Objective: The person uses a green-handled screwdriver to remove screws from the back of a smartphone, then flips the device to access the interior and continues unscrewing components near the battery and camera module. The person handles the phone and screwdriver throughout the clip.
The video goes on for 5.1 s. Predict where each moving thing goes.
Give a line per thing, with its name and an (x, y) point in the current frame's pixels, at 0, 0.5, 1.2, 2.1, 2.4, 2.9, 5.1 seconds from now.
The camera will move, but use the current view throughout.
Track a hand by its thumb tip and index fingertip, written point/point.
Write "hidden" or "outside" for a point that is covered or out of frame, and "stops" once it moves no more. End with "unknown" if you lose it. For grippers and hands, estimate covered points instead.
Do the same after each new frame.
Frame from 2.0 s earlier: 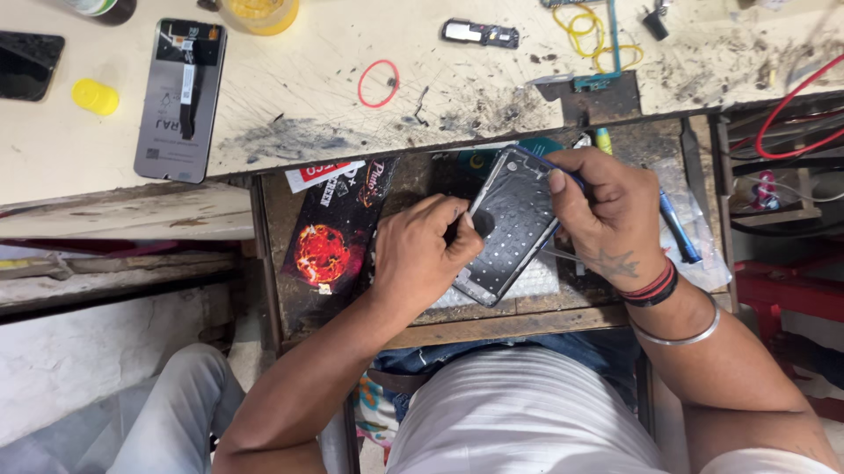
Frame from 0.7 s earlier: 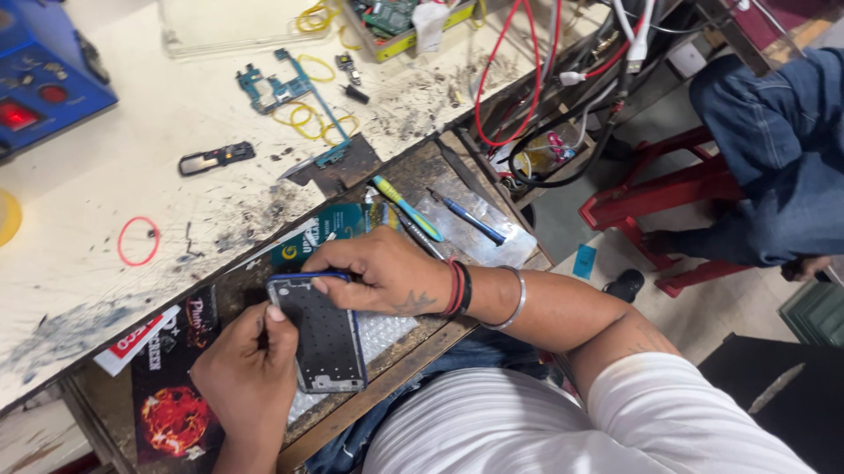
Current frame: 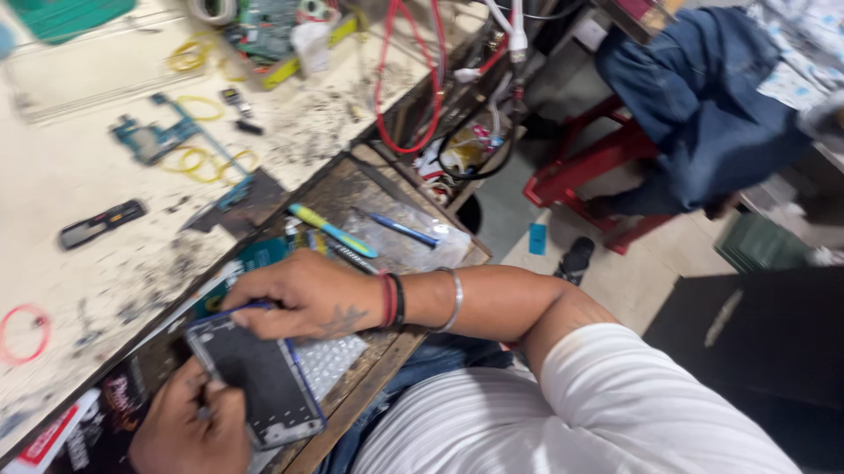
blue-edged smartphone frame: (256, 378) (234, 392) (240, 392) (269, 392) (292, 381) (307, 380) (277, 366)
left hand: (212, 393)/(213, 356) (178, 382)/(186, 363) (193, 400)/(202, 390) (212, 373)/(218, 399) (238, 357)/(237, 374) (252, 354)/(246, 379) (267, 377)/(313, 303)
right hand: (244, 323)/(229, 313) (225, 351)/(208, 338) (232, 345)/(218, 332) (249, 346)/(238, 334) (275, 331)/(271, 324) (289, 329)/(286, 323) outside

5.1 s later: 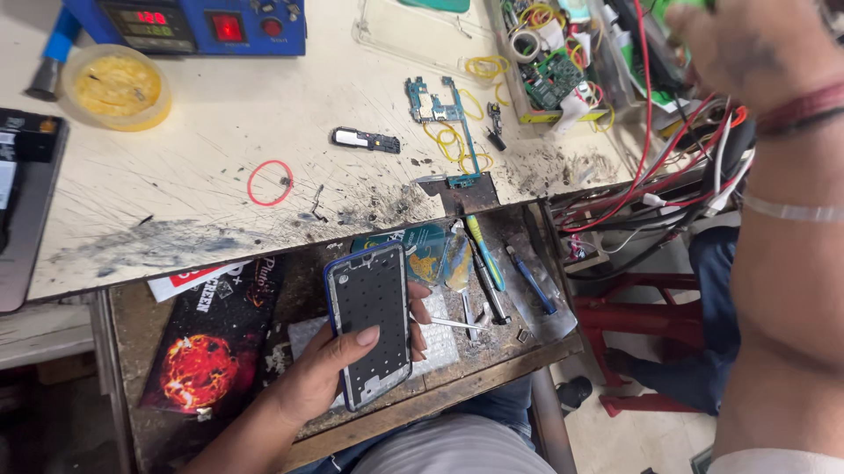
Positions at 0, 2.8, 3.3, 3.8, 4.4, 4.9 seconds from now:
blue-edged smartphone frame: (371, 325) (402, 347) (408, 339) (398, 325) (365, 324) (358, 330)
green-handled corded tool: (663, 46) (427, 313) (440, 308) (538, 282) (577, 283) (718, 281)
left hand: (373, 330)/(417, 292) (401, 383)/(446, 320) (384, 344)/(456, 313) (346, 284)/(436, 282) (307, 285)/(408, 278) (302, 290)/(405, 267)

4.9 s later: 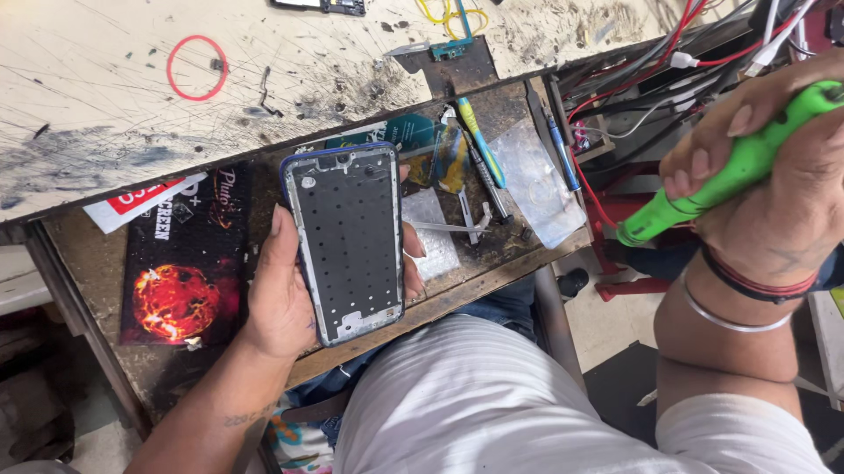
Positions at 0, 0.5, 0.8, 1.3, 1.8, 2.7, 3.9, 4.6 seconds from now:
blue-edged smartphone frame: (346, 245) (361, 244) (367, 243) (378, 244) (383, 241) (385, 236) (389, 247) (354, 262)
green-handled corded tool: (758, 151) (608, 166) (586, 164) (573, 167) (620, 121) (543, 191) (543, 184) (517, 188)
blue precision screwdriver: (561, 149) (561, 149) (561, 149) (566, 132) (574, 96) (537, 8) stops
left hand: (272, 206)/(392, 171) (290, 204)/(399, 198) (302, 204)/(405, 197) (316, 204)/(414, 200) (329, 203)/(420, 198) (331, 192)/(422, 192) (347, 201)/(427, 214) (312, 208)/(390, 222)
right hand: (832, 136)/(736, 157) (574, 163)/(595, 149) (564, 173)/(590, 159) (555, 168)/(582, 151) (573, 122)/(598, 98) (499, 192)/(517, 177) (492, 187)/(516, 174) (458, 203)/(482, 180)

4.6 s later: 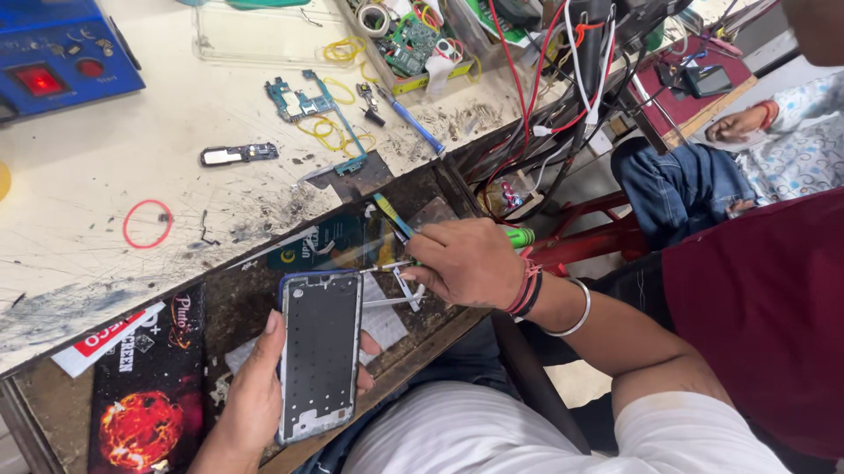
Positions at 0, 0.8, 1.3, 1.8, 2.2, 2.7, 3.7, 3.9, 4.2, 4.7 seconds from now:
blue-edged smartphone frame: (319, 355) (337, 347) (345, 342) (345, 342) (350, 344) (353, 348) (326, 371) (325, 374) (335, 370) (357, 363)
green-handled corded tool: (446, 255) (458, 249) (470, 245) (465, 246) (463, 251) (461, 245) (425, 256) (424, 259) (436, 259) (447, 253)
left hand: (271, 314)/(347, 310) (289, 307)/(364, 305) (302, 305)/(378, 301) (306, 305)/(381, 301) (313, 303)/(385, 307) (326, 304)/(390, 311) (299, 323)/(360, 332) (296, 326)/(360, 331) (310, 321)/(371, 334) (336, 317)/(395, 338)
right hand: (403, 279)/(418, 255) (420, 275)/(436, 252) (428, 268)/(447, 249) (424, 269)/(441, 248) (421, 275)/(438, 253) (420, 272)/(440, 250) (382, 291)/(402, 263) (381, 294)/(395, 264) (394, 290)/(414, 263) (409, 282)/(430, 256)

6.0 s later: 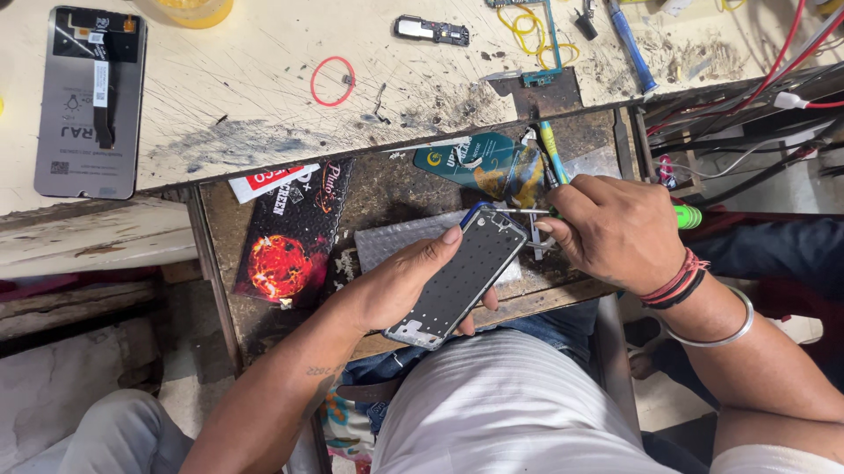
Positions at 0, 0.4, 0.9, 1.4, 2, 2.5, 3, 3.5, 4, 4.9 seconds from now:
blue-edged smartphone frame: (456, 276) (456, 278) (463, 300) (457, 296) (442, 200) (410, 188) (407, 193) (411, 200) (413, 202) (415, 206)
green-handled corded tool: (591, 213) (586, 212) (582, 204) (556, 230) (585, 221) (590, 239) (592, 243) (590, 244) (588, 243) (582, 241)
left hand: (451, 229)/(497, 265) (450, 229)/(497, 265) (463, 245)/(502, 295) (454, 237)/(509, 283) (468, 274)/(464, 190) (447, 223)/(452, 173) (446, 227)/(451, 186) (451, 235)/(460, 196) stops
right hand: (538, 224)/(567, 210) (535, 222)/(564, 207) (531, 216)/(554, 198) (515, 251)/(508, 225) (542, 203)/(542, 188) (553, 237)/(565, 217) (540, 243)/(567, 234) (538, 241)/(565, 232) (535, 241)/(566, 233) (529, 240)/(558, 229)

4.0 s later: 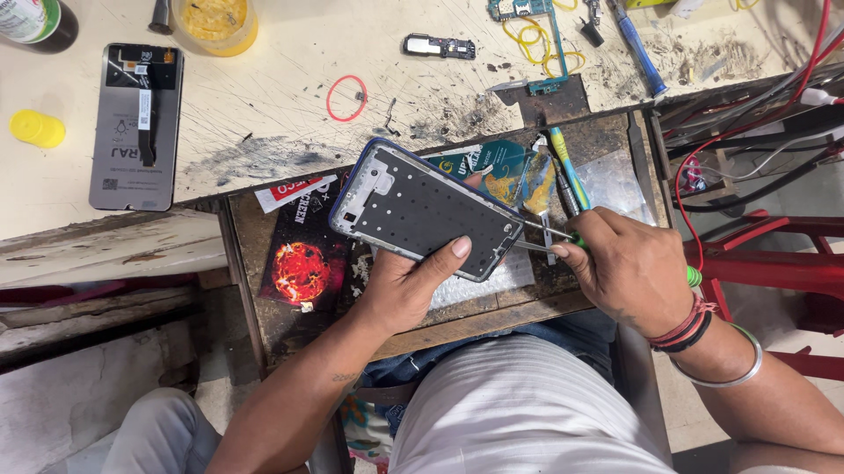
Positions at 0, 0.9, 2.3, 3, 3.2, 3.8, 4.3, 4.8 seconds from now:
blue-edged smartphone frame: (427, 209) (429, 213) (441, 219) (444, 221) (445, 222) (451, 225) (456, 225) (462, 227)
green-handled corded tool: (605, 248) (599, 245) (592, 242) (588, 238) (588, 236) (582, 231) (577, 223) (572, 215)
left hand: (464, 243)/(475, 204) (468, 245)/(476, 207) (476, 251)/(490, 217) (481, 255)/(495, 223) (482, 256)/(496, 225) (484, 257)/(498, 226) (488, 261)/(500, 236) (491, 261)/(504, 225)
right hand: (550, 246)/(583, 238) (544, 245)/(574, 234) (535, 243)/(565, 229) (529, 238)/(562, 225) (529, 237)/(561, 223) (523, 233)/(557, 218) (519, 226)/(550, 211) (514, 217)/(548, 201)

